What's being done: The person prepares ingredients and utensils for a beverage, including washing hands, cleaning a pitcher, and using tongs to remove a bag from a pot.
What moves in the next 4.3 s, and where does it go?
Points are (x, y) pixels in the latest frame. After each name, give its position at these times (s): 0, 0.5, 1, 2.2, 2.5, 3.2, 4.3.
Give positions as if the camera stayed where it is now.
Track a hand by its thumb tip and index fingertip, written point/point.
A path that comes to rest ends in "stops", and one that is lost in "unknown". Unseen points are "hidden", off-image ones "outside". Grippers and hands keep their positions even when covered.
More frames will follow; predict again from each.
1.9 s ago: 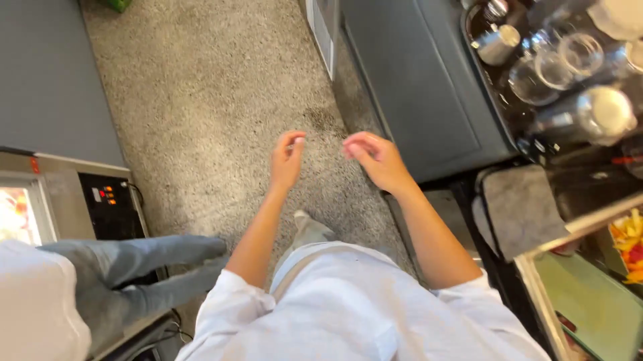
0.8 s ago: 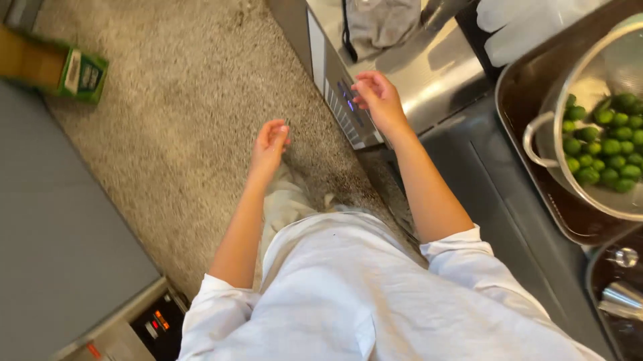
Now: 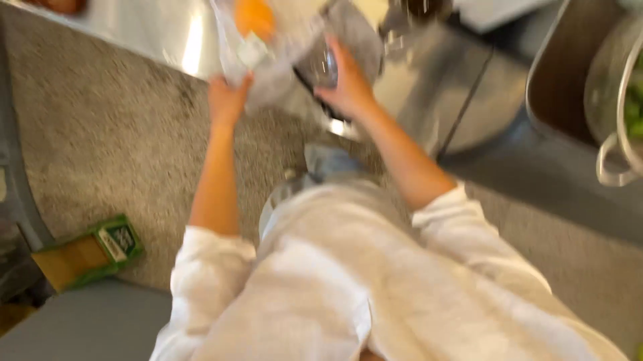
clear plastic bag of oranges: (263, 38) outside (320, 150) (436, 120) (435, 111) (408, 116) (431, 109)
small clear glass: (321, 66) (331, 57) (362, 172) (423, 170) (418, 165) (420, 143) (420, 143)
grey cloth with black trim: (352, 55) (352, 55) (352, 55) (352, 55) (352, 55) (328, 86) (293, 56)
left hand: (254, 79)/(234, 81) outside/(215, 10) (308, 127)/(301, 134) (475, 118)/(473, 90) (431, 139)/(438, 107) (366, 148)/(366, 113) outside
right hand: (319, 94)/(331, 42) (317, 75)/(335, 36) (382, 174)/(366, 148) (421, 178)/(443, 174) (410, 175)/(449, 169) (406, 190)/(439, 191) (247, 49)/(259, 8)

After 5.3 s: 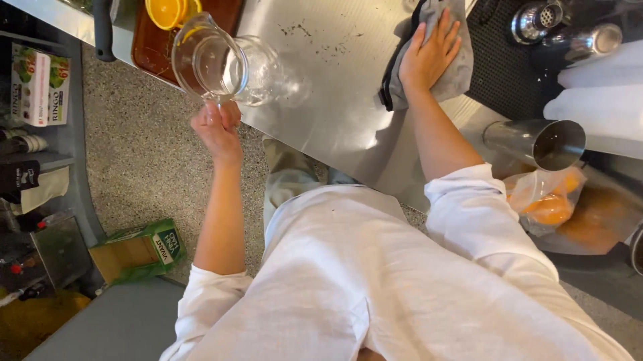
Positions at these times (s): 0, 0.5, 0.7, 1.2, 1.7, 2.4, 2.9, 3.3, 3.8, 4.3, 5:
grey cloth with black trim: (430, 58) (360, 25) (337, 40) (286, 74) (261, 75) (314, 90) (288, 50) (251, 77) (311, 91) (345, 113) (388, 141)
glass pitcher: (229, 66) (195, 71) (175, 71) (182, 74) (159, 73) (167, 68) (142, 71) (142, 79) (166, 76) (177, 77) (267, 78)
left hand: (207, 104)/(221, 127) (149, 104)/(176, 116) (123, 100)/(156, 106) (125, 101)/(149, 120) (100, 100)/(124, 124) (112, 91)/(130, 118) (84, 101)/(112, 125) (91, 104)/(114, 130) (110, 98)/(132, 124) (129, 101)/(147, 127) (231, 93)/(234, 117)
right hand: (419, 26)/(440, 9) outside unknown

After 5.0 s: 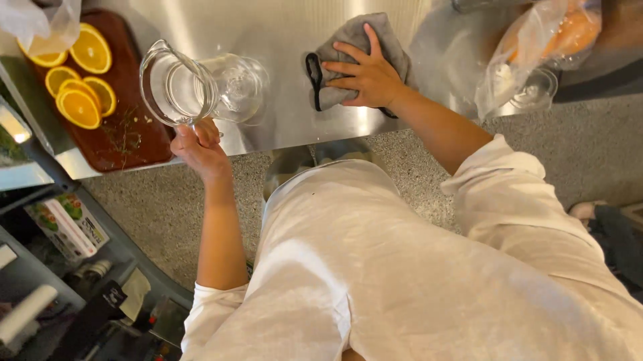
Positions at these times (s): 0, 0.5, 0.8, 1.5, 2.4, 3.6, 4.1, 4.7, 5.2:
grey cloth with black trim: (360, 62) (420, 59) (400, 48) stops
glass pitcher: (204, 88) (249, 31) outside outside stops
left hand: (178, 129)/(202, 148) (221, 66)/(233, 91) outside/(240, 30) (226, 51)/(215, 43) (183, 322)/(184, 312) (176, 272)/(190, 268) (249, 324)/(258, 322) (314, 340)/(320, 339) outside
right hand: (343, 104)/(332, 88) (396, 52)/(406, 26) (362, 71)/(373, 40) (325, 86)/(335, 81) (193, 314)/(164, 319) (329, 284)/(378, 261) outside outside/(371, 360) outside

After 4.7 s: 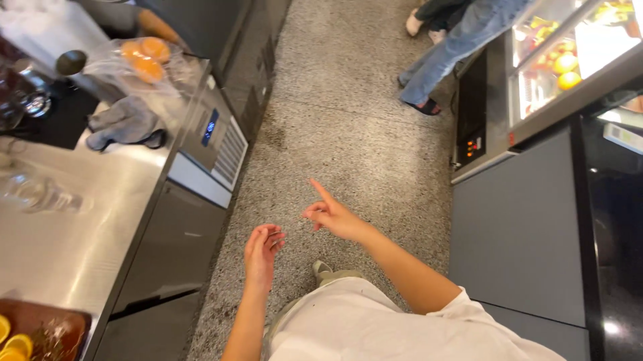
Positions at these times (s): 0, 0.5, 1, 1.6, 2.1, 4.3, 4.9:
left hand: (264, 231)/(273, 228) (300, 221)/(312, 203) (300, 232)/(312, 213) (204, 287)/(211, 261) outside unknown
right hand: (309, 216)/(310, 184) (327, 225)/(321, 219) (324, 222)/(320, 222) (249, 237)/(247, 237) (149, 332)/(154, 332) unknown

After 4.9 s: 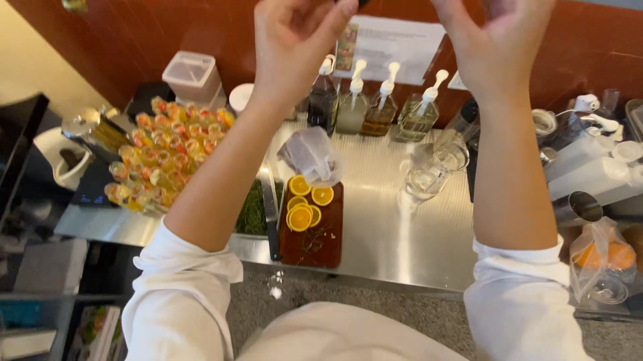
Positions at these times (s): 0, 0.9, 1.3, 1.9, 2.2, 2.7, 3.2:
black bottle cap: hidden (204, 239) (198, 239) (224, 210) (209, 196) (200, 214) (197, 212)
left hand: (341, 16)/(334, 14) (181, 245)/(177, 241) (179, 244)/(177, 239) (201, 222)/(193, 197) (204, 222)/(195, 190) (205, 224)/(191, 190) (206, 223)/(193, 199)

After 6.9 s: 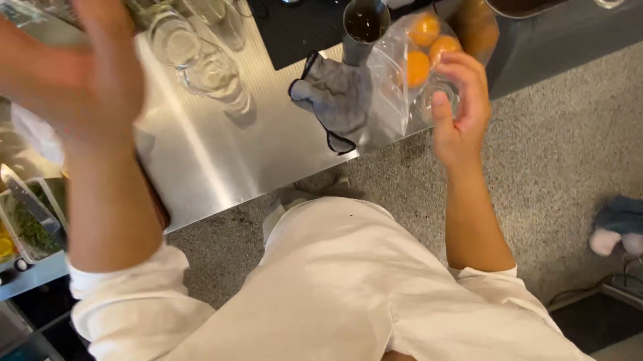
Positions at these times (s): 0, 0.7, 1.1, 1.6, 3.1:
left hand: (151, 28)/outside (402, 183)/(429, 181) (531, 208)/(547, 206) (633, 232)/outside outside
right hand: (432, 92)/(438, 67) (449, 185)/(449, 176) (575, 228)/(573, 221) outside outside

